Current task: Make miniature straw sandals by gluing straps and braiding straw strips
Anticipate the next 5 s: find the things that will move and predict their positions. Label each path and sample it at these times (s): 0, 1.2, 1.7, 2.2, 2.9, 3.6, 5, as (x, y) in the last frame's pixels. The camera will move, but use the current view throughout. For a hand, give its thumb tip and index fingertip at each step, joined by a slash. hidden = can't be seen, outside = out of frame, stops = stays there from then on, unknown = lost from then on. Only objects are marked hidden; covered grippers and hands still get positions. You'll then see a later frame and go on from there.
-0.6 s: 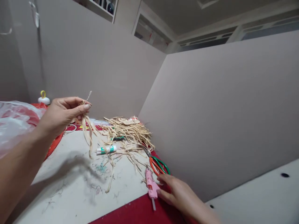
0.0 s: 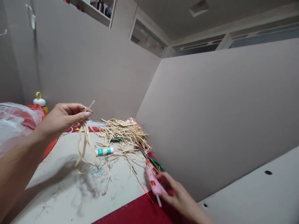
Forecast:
bunch of straw strips: (85, 133) (86, 141) (93, 152) stops
pink hot glue gun: (154, 182) (156, 166) (156, 166) (156, 166) (172, 163) (169, 163) (161, 161)
left hand: (91, 116)/(90, 114) (97, 122)/(97, 123) (97, 137)/(94, 141) stops

